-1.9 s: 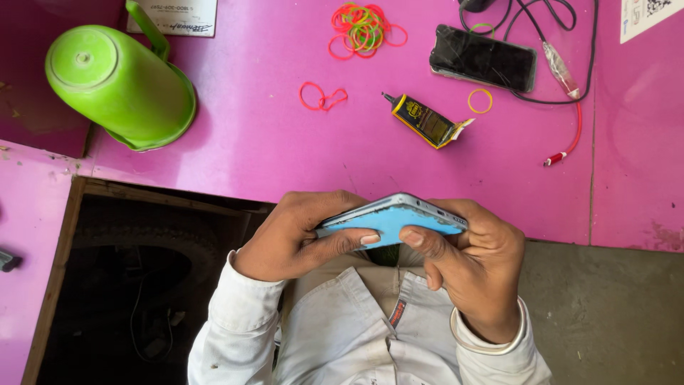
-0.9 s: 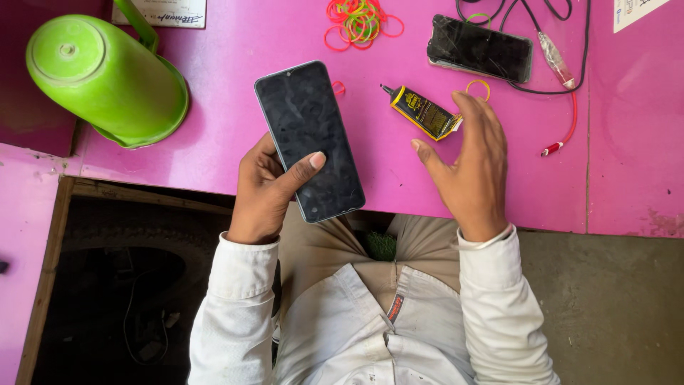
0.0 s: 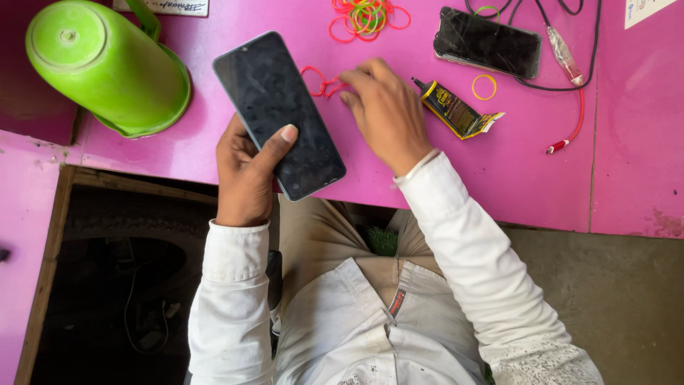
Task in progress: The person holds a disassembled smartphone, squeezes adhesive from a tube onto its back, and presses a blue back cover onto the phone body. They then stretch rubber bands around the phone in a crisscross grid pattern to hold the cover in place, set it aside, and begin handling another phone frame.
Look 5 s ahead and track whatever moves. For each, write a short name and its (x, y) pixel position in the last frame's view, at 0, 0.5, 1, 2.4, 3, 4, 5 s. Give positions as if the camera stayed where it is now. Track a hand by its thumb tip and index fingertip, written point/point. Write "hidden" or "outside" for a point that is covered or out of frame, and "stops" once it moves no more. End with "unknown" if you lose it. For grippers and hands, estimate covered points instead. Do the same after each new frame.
blue-backed smartphone: (279, 115) (331, 156) (347, 197) (262, 139) (368, 201) (397, 261) (316, 201)
red rubber band: (332, 88) (363, 77) (366, 106) (366, 137) (403, 206) (426, 270) (332, 195)
left hand: (291, 132)/(282, 107) (336, 167)/(339, 134) (364, 190)/(354, 112) (221, 133)/(199, 104) (379, 199)/(370, 163) (398, 258)/(396, 176) (294, 188)/(269, 144)
right hand: (343, 95)/(345, 76) (378, 95)/(366, 92) (390, 117)/(373, 113) (603, 178)/(620, 186) (395, 236)/(380, 166) (449, 180)/(435, 149) (392, 239)/(391, 204)

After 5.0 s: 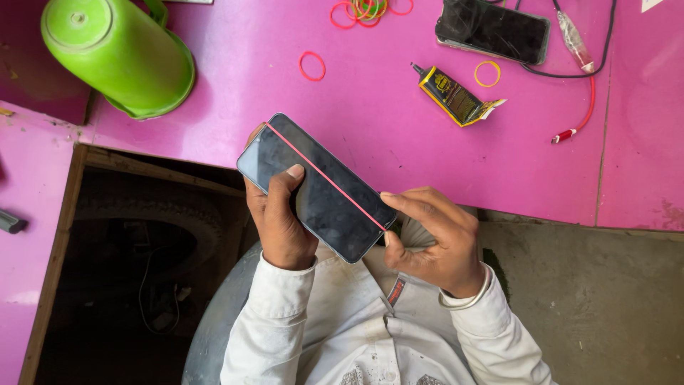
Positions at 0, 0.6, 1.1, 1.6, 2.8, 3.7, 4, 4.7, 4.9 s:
blue-backed smartphone: (317, 188) (356, 161) (346, 185) (310, 191) (361, 226) (363, 227) (364, 225) (290, 109) (317, 109)
red rubber band: (326, 178) (352, 146) (327, 191) (295, 198) (341, 218) (347, 227) (350, 234) (292, 138) (317, 142)
red rubber band: (312, 66) (312, 66) (312, 66) (306, 59) (392, 160) (386, 203) (375, 191) (393, 104) (381, 103)
left hand: (295, 174)/(273, 131) (318, 189)/(298, 133) (349, 196)/(337, 153) (315, 188)/(304, 160) (371, 244)/(365, 209) (375, 248)/(361, 217) (386, 240)/(384, 171) (264, 106)/(241, 77) (291, 112)/(253, 84)
right hand: (391, 227)/(391, 192) (433, 163)/(477, 111) (517, 74)/(521, 65) (319, 79)/(323, 75) (417, 164)/(406, 124) (386, 227)/(384, 177) (395, 195)/(383, 198) (616, 126)/(623, 114) (578, 96)/(582, 60)

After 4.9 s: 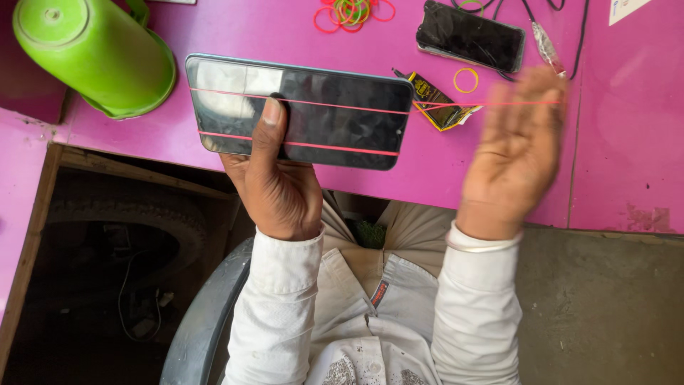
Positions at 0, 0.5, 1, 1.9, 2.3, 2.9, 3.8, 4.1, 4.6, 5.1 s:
blue-backed smartphone: (299, 112) (371, 177) (380, 206) (335, 125) (370, 124) (384, 124) (323, 141) (294, 122) (304, 140) (310, 148)
red rubber band: (299, 144) (353, 183) (361, 202) (323, 130) (385, 141) (397, 143) (307, 138) (280, 124) (285, 138) (295, 134)
red rubber band: (363, 107) (402, 163) (398, 206) (327, 123) (369, 102) (377, 126) (335, 151) (305, 120) (307, 139) (308, 159)
red rubber band: (327, 20) (327, 20) (327, 20) (327, 20) (327, 20) (327, 20) (327, 20) (327, 20) (325, 30) (375, 107)
left hand: (273, 114)/(236, 86) (385, 196)/(398, 123) (394, 219)/(396, 109) (215, 82)/(299, 53) (328, 150)/(348, 111) (347, 171)/(358, 113) (299, 124)/(318, 109) (294, 99)/(304, 89) (302, 101)/(313, 98) (322, 128)/(322, 115)
right hand: (552, 104)/(556, 69) (390, 182)/(384, 115) (458, 118)/(429, 116) (372, 157)/(383, 130) (448, 111)/(456, 58) (440, 108)/(445, 68) (363, 75)/(384, 30) (341, 26)/(344, 11) (337, 31)/(346, 23) (398, 97)/(379, 74)

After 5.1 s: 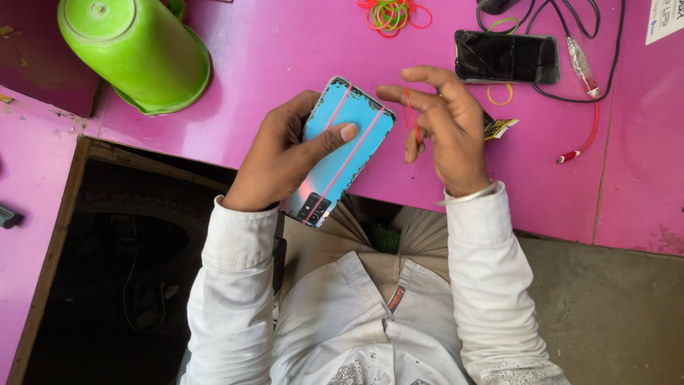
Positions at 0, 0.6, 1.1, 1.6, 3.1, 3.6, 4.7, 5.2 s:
blue-backed smartphone: (337, 152) (382, 159) (388, 143) (380, 171) (337, 119) (376, 192) (391, 182) (388, 183)
red rubber band: (323, 137) (370, 150) (395, 107) (386, 158) (309, 70) (382, 179) (393, 159) (389, 159)
red rubber band: (344, 166) (388, 178) (392, 163) (383, 195) (351, 126) (387, 211) (447, 203) (447, 204)
red rubber band: (411, 115) hidden hidden (418, 160) (440, 110) (417, 181) (463, 193) (477, 201)
left hand: (352, 132)/(350, 118) (357, 136)/(378, 120) (379, 125)/(370, 120) (384, 165)/(379, 129) (300, 107)/(311, 91) (394, 180)/(387, 151) (415, 211)/(439, 202) (411, 206)/(438, 199)
right hand: (426, 104)/(408, 79) (410, 151)/(413, 134) (439, 125)/(426, 113) (410, 177)/(414, 134) (668, 182)/(631, 159) (427, 174)/(404, 149) (473, 107)/(453, 124) (470, 100)/(443, 114)

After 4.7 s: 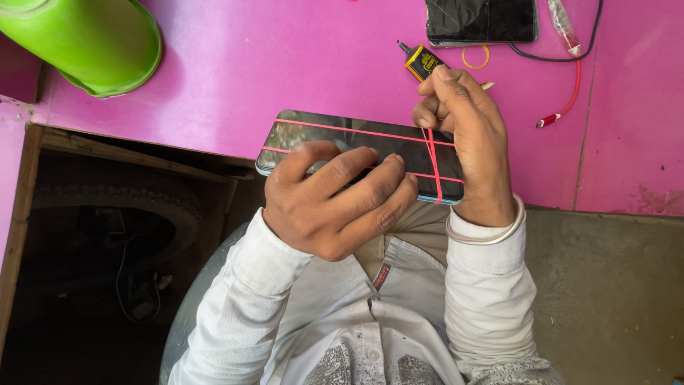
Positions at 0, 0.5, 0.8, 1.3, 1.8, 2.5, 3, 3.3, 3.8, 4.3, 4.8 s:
blue-backed smartphone: (361, 156) (357, 158) (363, 115) (393, 121) (348, 115) (349, 132) (357, 138) (378, 172) (397, 162) (408, 165) (422, 177)
red rubber band: (361, 132) (357, 132) (378, 137) (406, 144) (363, 118) (360, 141) (367, 149) (381, 192) (394, 191) (409, 190) (424, 190)
red rubber band: (419, 175) (418, 176) (402, 147) (380, 109) (323, 109) (331, 109) (339, 116) (380, 157) (402, 164) (413, 167) (427, 175)
red rubber band: (433, 163) (437, 167) (404, 183) (364, 201) (331, 191) (322, 202) (326, 208) (332, 227) hidden hidden hidden
yellow rubber band: (476, 57) (476, 57) (476, 57) (477, 56) (477, 55) (458, 95) (469, 115) (401, 136) (425, 144) (428, 153) (436, 165)
left hand: (387, 185)/(410, 174) (382, 181)/(409, 171) (338, 128)/(308, 108) (376, 179)/(376, 114) (347, 121)/(353, 98) (353, 119)/(358, 110) (357, 125)/(352, 107) (377, 176)/(350, 80) (402, 178)/(381, 141) (397, 179)/(394, 145) (417, 193)/(431, 138)
right hand: (448, 72)/(429, 93) (443, 65)/(419, 83) (406, 140)/(386, 90) (468, 66)/(488, 20) (489, 72)/(493, 70) (480, 94)/(479, 80) (463, 114)/(485, 82) (392, 177)/(398, 96) (420, 177)/(420, 116) (428, 181)/(424, 133) (443, 193)/(432, 136)

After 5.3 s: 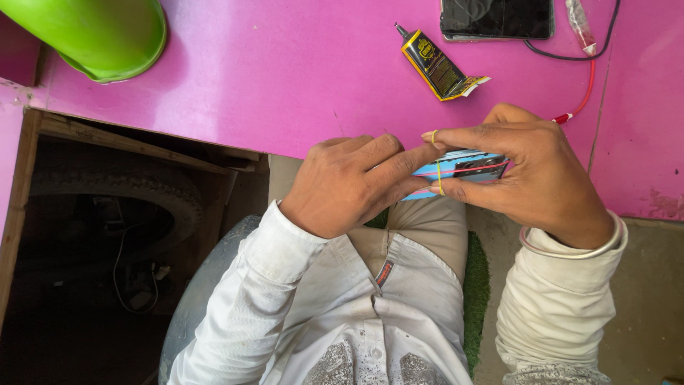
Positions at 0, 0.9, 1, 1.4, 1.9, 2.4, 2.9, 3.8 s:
blue-backed smartphone: (427, 174) (318, 72) (330, 74) (389, 115) (298, 78) (385, 84) (416, 188) (394, 145)
red rubber band: (430, 187) (327, 77) (344, 76) (400, 141) (318, 80) (397, 87) (432, 198) (404, 158)
red rubber band: (433, 173) (287, 29) (301, 36) (407, 93) (265, 40) (358, 48) (432, 185) (380, 110)
red rubber band: hidden (313, 159) (335, 158) (342, 188) (312, 173) (367, 173) (366, 190) (364, 220)
yellow rubber band: (438, 165) (452, 100) (464, 91) (386, 122) (412, 115) (457, 112) (417, 188) (388, 144)
left hand: (424, 188)/(435, 141) (284, 66)/(274, 43) (296, 74)/(286, 53) (379, 126)/(363, 85) (269, 77)/(244, 45) (340, 84)/(322, 53) (404, 202)/(388, 178) (362, 146)/(351, 117)
right hand: (446, 191)/(437, 131) outside/(656, 175) outside/(661, 156) (520, 152)/(475, 70) (613, 171)/(559, 196) (587, 125)/(528, 44) (464, 165)/(450, 149) (407, 180)/(439, 156)

